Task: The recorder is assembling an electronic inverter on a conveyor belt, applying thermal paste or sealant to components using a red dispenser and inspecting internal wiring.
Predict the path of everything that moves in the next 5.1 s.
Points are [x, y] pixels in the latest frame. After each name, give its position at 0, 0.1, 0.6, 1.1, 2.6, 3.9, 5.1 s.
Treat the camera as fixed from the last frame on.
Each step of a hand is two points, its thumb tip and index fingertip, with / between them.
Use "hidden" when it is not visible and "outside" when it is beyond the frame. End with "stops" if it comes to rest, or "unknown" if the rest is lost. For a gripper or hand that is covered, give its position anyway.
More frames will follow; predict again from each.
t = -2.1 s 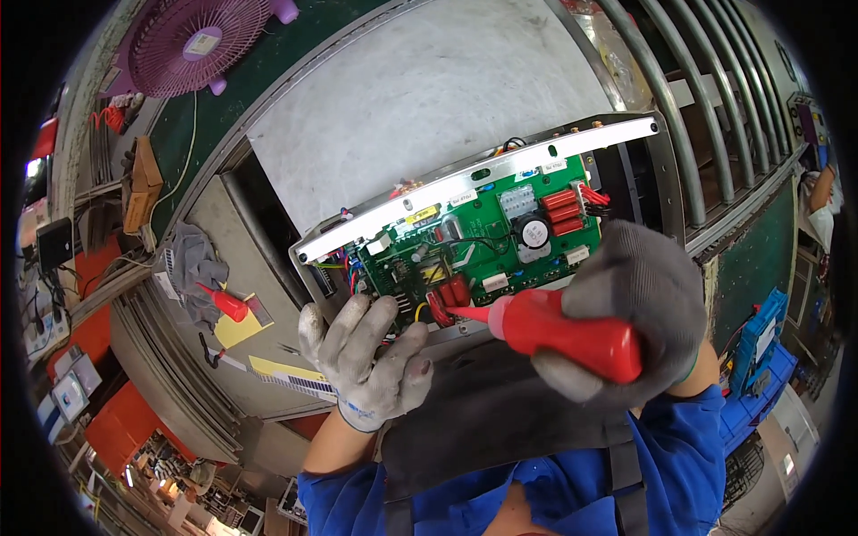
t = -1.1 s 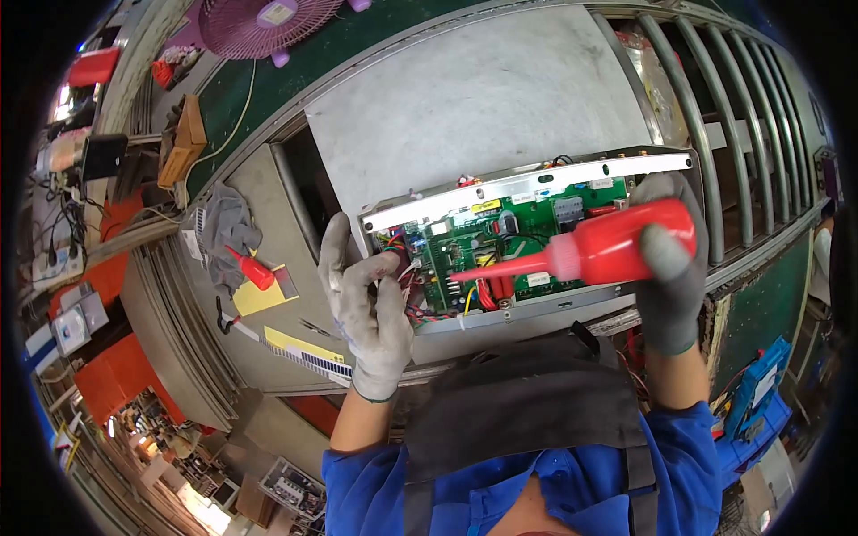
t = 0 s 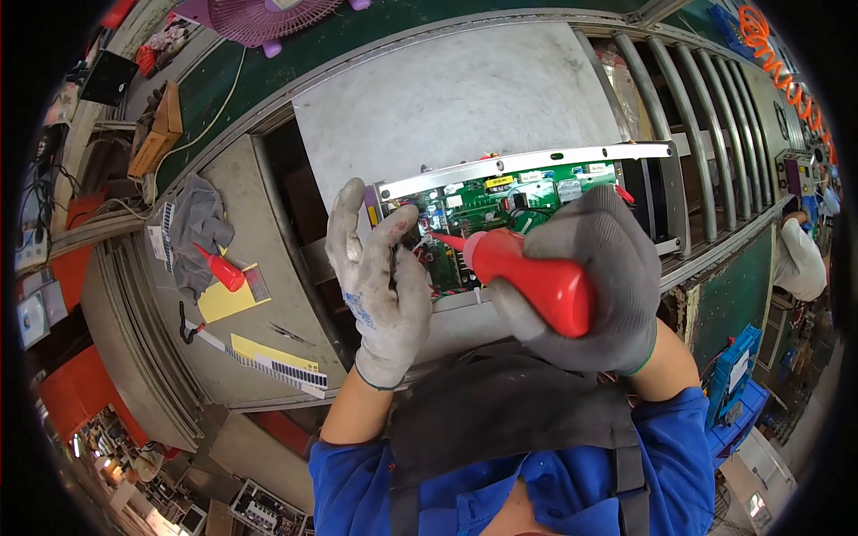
red glue squeeze bottle: [526, 275] [512, 288] [490, 309] [536, 315] [587, 221] [562, 225] [711, 277]
open inverter chassis with green circuit board: [516, 212] [517, 215] [516, 215] [522, 219] [535, 138] [538, 139] [561, 223]
left hand: [398, 260]/[411, 215] [398, 259]/[411, 214] [401, 256]/[411, 213] [396, 251]/[411, 210] [413, 90]/[429, 56] [404, 76]/[423, 60] [444, 261]/[464, 235]
right hand: [506, 285]/[530, 246] [500, 304]/[515, 265] [477, 329]/[480, 288] [518, 319]/[553, 296] [569, 230]/[629, 204] [542, 223]/[594, 214] [736, 289]/[723, 271]

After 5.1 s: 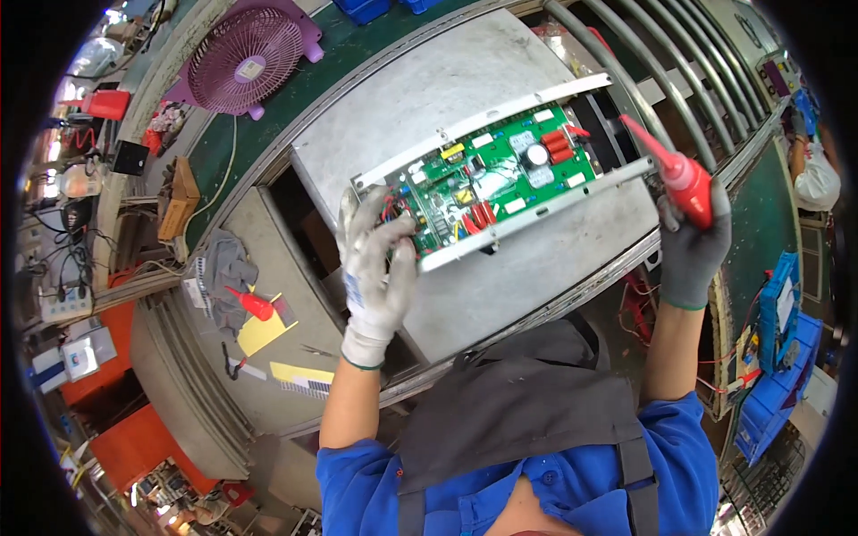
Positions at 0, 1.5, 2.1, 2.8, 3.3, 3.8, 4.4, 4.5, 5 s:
red glue squeeze bottle: [685, 184] [663, 185] [477, 171] [360, 164] [352, 170] [358, 163] [354, 169] [356, 168] [368, 161]
open inverter chassis with green circuit board: [493, 177] [488, 149] [460, 118] [429, 135] [419, 137] [419, 133] stops
left hand: [401, 238]/[404, 209] [384, 160]/[382, 130] [375, 79]/[358, 59] [335, 59]/[367, 52] [331, 63]/[363, 53] unknown
right hand: [717, 185]/[696, 172] [693, 184]/[663, 170] [469, 180]/[487, 149] [363, 166]/[344, 152] [355, 169]/[334, 159] [361, 164]/[343, 151] [357, 169]/[337, 156] [359, 167]/[339, 155] [370, 163]/[352, 144]

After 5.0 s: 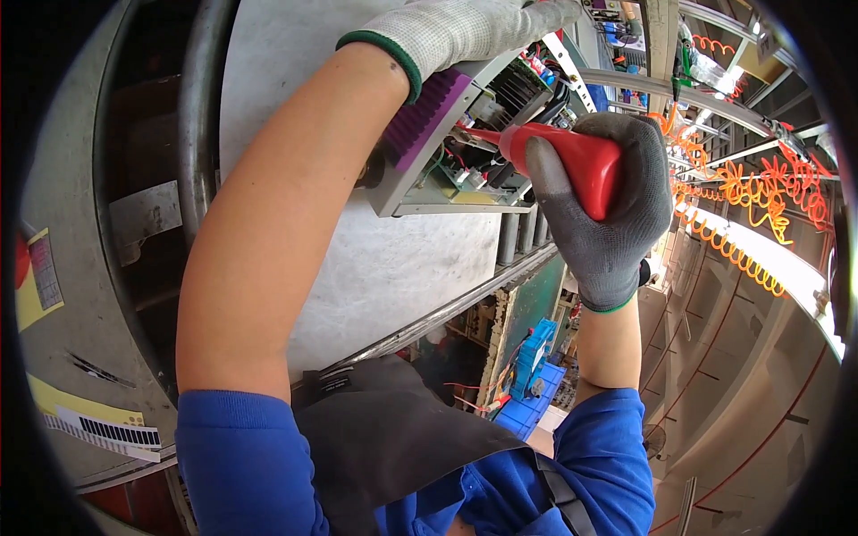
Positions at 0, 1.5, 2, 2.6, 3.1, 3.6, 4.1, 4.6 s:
red glue squeeze bottle: [567, 159] [581, 219] [573, 216] [528, 184] [530, 187] [550, 204] [569, 206] [592, 229]
open inverter chassis with green circuit board: [477, 114] [439, 119] [462, 126] [476, 118] [477, 115] [479, 121] [471, 121] [483, 127]
left hand: [568, 11]/[519, 5] outside outside outside outside outside outside outside
right hand: [534, 146]/[580, 129] [540, 214]/[559, 212] [537, 215]/[558, 212] [510, 179]/[538, 172] [517, 177]/[541, 171] [533, 197]/[560, 191] [547, 199]/[573, 200] [556, 211]/[577, 213]

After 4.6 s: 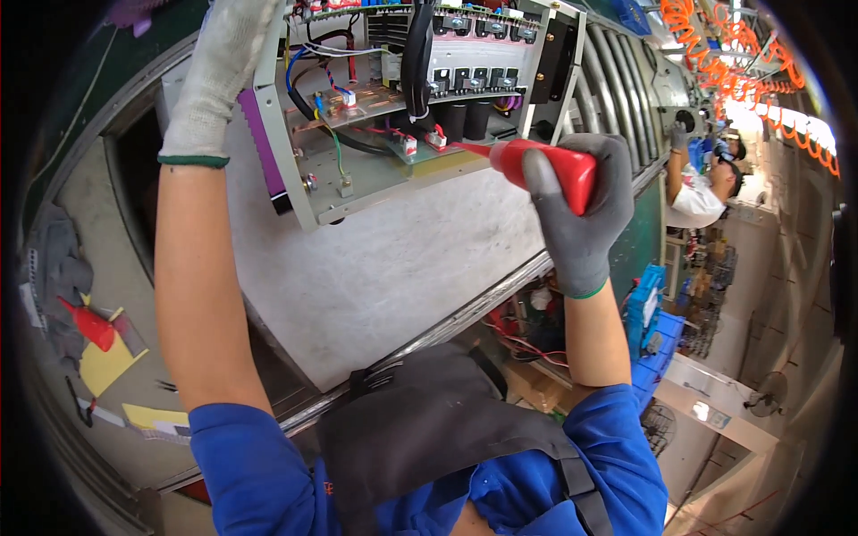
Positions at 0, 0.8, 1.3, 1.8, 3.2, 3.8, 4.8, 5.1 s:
red glue squeeze bottle: [543, 169] [457, 436] [116, 364] [92, 372] stops
open inverter chassis with green circuit board: [409, 96] [479, 183] [364, 207] stops
black power cord with plug: hidden hidden hidden hidden [505, 204] [647, 202] [386, 267] [385, 299]
left hand: outside [393, 269]/[365, 213] [138, 365]/[141, 355] [128, 279]/[74, 245] [528, 293]/[540, 278] [463, 298]/[475, 288] [397, 290]/[378, 294] [398, 317]/[385, 326]
right hand: [530, 154]/[565, 146] [478, 358]/[436, 372] [342, 412]/[325, 386] [549, 275]/[547, 263] [538, 158]/[544, 159] [661, 208]/[663, 191] [500, 314]/[516, 294] [432, 302]/[438, 278]

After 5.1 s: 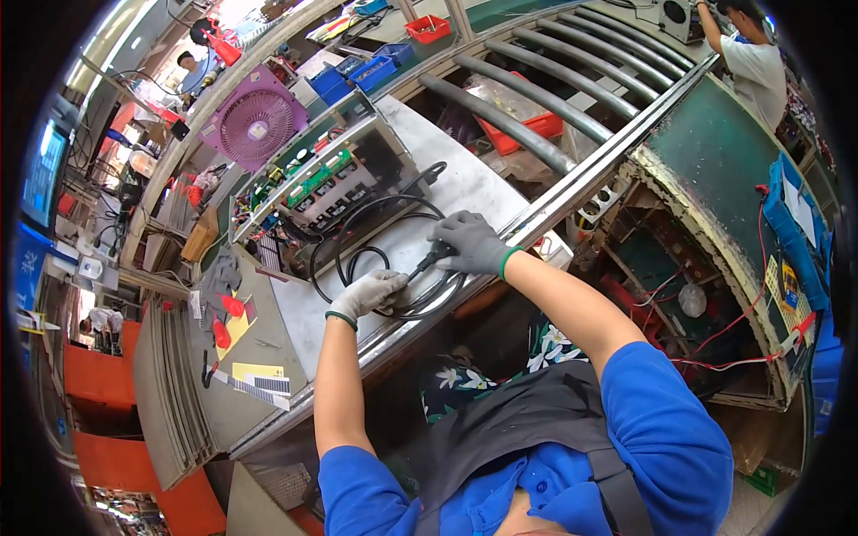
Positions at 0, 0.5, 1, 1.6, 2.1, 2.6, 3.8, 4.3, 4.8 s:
black power cord with plug: [386, 257] [406, 266] [418, 278] [399, 252] [399, 252] [399, 252] [395, 249] [394, 258] [394, 258]
red alligator clamp with lead: [761, 190] [761, 190] [761, 190] [740, 187] [547, 301] [467, 311] [436, 264] stops
left hand: [406, 277]/[406, 294] [400, 153]/[393, 120] [452, 185]/[458, 153] [534, 287]/[536, 267] [550, 315]/[550, 316] [461, 334]/[433, 298] [436, 291]/[415, 266] [327, 300]/[321, 291] [287, 226]/[280, 234]
right hand: [440, 263]/[429, 234] [438, 279]/[450, 256] [427, 275]/[431, 231] [724, 205]/[729, 206] [576, 317]/[567, 302] [489, 307]/[483, 300] [478, 256]/[451, 237] [486, 254]/[460, 234] [480, 261]/[459, 241]

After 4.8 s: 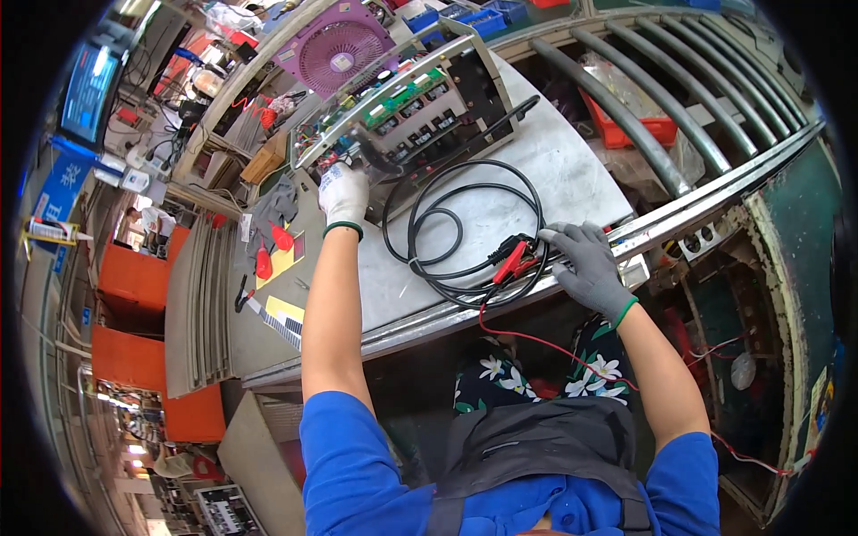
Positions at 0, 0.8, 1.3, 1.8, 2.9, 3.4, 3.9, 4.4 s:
left hand: [355, 168]/[346, 175] [351, 169]/[342, 178] [360, 164]/[346, 178] [311, 146]/[302, 138] [314, 149]/[307, 136] unknown
right hand: [562, 264]/[546, 234] [560, 264]/[545, 234] [560, 266]/[544, 236] [568, 230]/[564, 200] [648, 287]/[651, 258] unknown

